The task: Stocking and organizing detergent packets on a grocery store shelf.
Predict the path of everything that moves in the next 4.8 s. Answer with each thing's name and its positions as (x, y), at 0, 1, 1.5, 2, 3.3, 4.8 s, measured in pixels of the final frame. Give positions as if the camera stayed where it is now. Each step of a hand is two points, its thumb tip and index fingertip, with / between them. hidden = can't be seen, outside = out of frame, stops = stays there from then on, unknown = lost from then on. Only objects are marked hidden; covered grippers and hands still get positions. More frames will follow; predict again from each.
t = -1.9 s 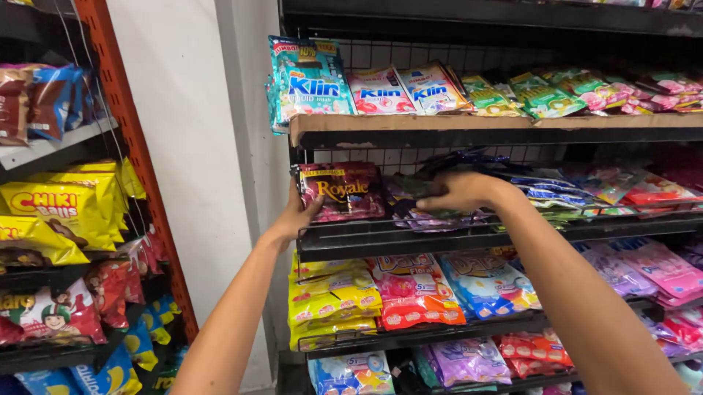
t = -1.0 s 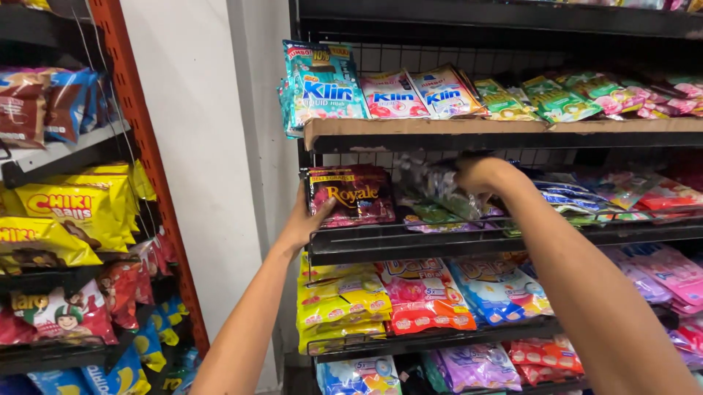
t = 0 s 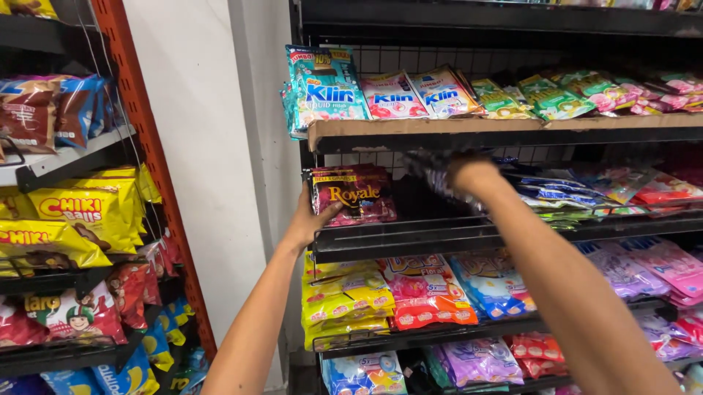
purple Rinso sachet strip: (439, 176) (425, 222) (460, 258) (454, 362) (411, 393) outside
left hand: (340, 205)/(313, 180) (310, 191)/(297, 191) (421, 304)/(433, 286) (444, 366)/(447, 348) outside outside
right hand: (455, 178)/(456, 167) (506, 247)/(477, 207) (483, 339)/(465, 292) outside/(494, 387) outside/(458, 384) outside

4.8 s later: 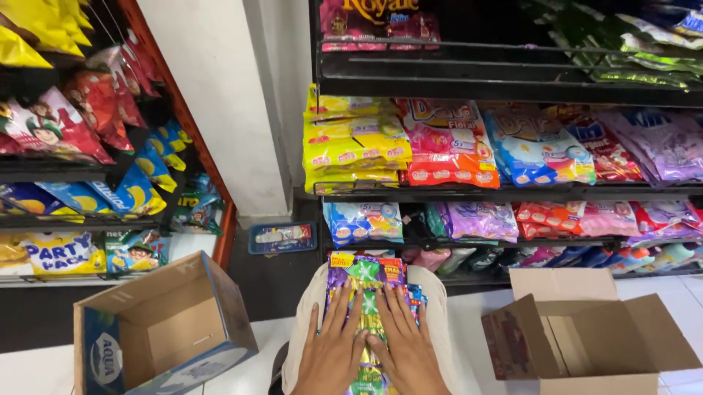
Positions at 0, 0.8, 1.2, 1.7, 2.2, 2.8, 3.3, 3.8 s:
purple Rinso sachet strip: (368, 302) (381, 330) (442, 257) (554, 32) (525, 9) (500, 32) (495, 40) (517, 27)
left hand: (364, 334)/(357, 292) (358, 338)/(335, 299) (404, 272)/(382, 228) (508, 18)/(511, 25) (485, 2)/outside (477, 36)/outside (464, 63)/(467, 46) (345, 204)/(346, 195)
right hand: (371, 337)/(383, 294) (407, 340)/(412, 324) (487, 268)/(502, 237) (615, 40)/(624, 12) (557, 33)/(587, 2) (528, 54)/(544, 31) (529, 55)/(523, 49) (454, 264)/(455, 256)

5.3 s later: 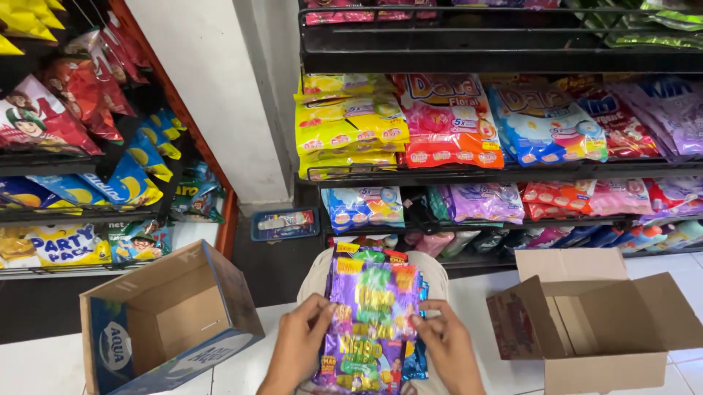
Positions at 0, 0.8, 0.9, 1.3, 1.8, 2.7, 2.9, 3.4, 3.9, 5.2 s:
purple Rinso sachet strip: (370, 324) (386, 304) (396, 297) (524, 100) (503, 3) outside outside outside outside hidden
purple Rinso sachet strip: (373, 253) (373, 253) (373, 253) (373, 253) (373, 253) (373, 253) (373, 253) (373, 253) (373, 253) (383, 303)
left hand: (334, 309)/(331, 316) (363, 307)/(358, 293) (366, 296)/(363, 284) (460, 118)/(438, 56) outside outside outside outside outside (348, 274)/(346, 281)
right hand: (416, 322)/(420, 312) (405, 315)/(420, 294) (419, 306)/(430, 285) (581, 109)/(580, 74) (540, 10)/outside (493, 35)/outside (493, 21)/outside (468, 30)/(444, 1) (467, 15)/outside (430, 285)/(430, 284)

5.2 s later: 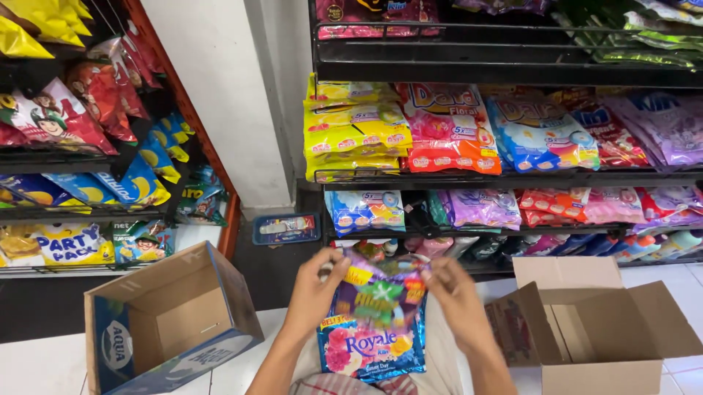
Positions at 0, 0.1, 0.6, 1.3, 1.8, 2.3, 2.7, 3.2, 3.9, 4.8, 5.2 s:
purple Rinso sachet strip: (380, 291) (389, 261) (376, 301) (374, 296) (387, 283) (418, 258) (521, 156) outside outside outside outside
left hand: (348, 263)/(346, 270) (348, 257)/(346, 257) (339, 316)/(331, 326) (346, 312)/(337, 296) (360, 307)/(349, 287) (379, 294)/(372, 269) (431, 190)/(416, 157) outside outside outside outside
right hand: (425, 275)/(424, 275) (433, 268)/(439, 263) (421, 316)/(423, 303) (418, 299)/(419, 293) (436, 286)/(424, 283) (456, 263)/(449, 240) (556, 169)/(547, 138) outside (527, 5)/outside (505, 19)/outside outside

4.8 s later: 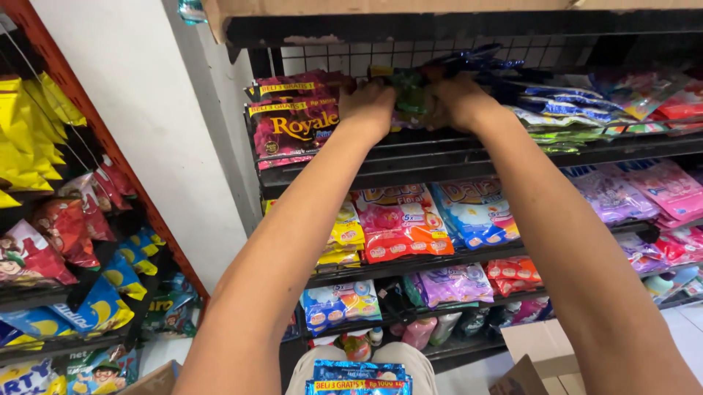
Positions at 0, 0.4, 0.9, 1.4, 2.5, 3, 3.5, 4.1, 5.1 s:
blue Royale sachet pack: outside outside outside outside outside outside outside (375, 370) (435, 83)
left hand: (383, 106)/(392, 99) (393, 110)/(387, 100) (316, 346)/(315, 326) outside outside outside outside (309, 344)/(306, 339) (389, 97)/(374, 54)
right hand: (432, 130)/(433, 110) (461, 69)/(446, 78) (406, 278)/(397, 280) (326, 345)/(321, 349) (368, 338)/(357, 333) (396, 364)/(391, 363) outside (425, 354)/(420, 332) (476, 93)/(509, 73)

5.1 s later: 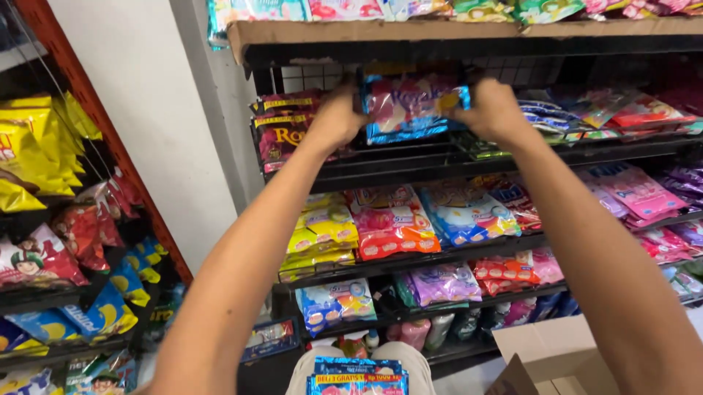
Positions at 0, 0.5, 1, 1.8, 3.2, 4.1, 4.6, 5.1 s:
blue Royale sachet pack: (412, 108) (402, 121) (403, 127) (403, 127) hidden hidden hidden hidden
blue Royale sachet pack: (357, 385) (357, 385) (357, 385) outside (418, 119) (420, 133) stops
blue Royale sachet pack: (357, 365) (357, 365) (357, 365) (357, 365) (357, 365) (357, 365) outside (363, 366)
left hand: (373, 119)/(359, 83) (369, 138)/(356, 107) (360, 103)/(361, 86) outside/(296, 374) (386, 130)/(373, 88) (367, 102)/(365, 79) outside/(320, 369) (327, 358)/(323, 351)
right hand: (448, 115)/(476, 98) (441, 140)/(449, 90) (445, 95)/(455, 86) (379, 393)/(401, 384) (473, 127)/(479, 114) (446, 166)/(462, 143) outside/(395, 387) (411, 393)/(413, 370)

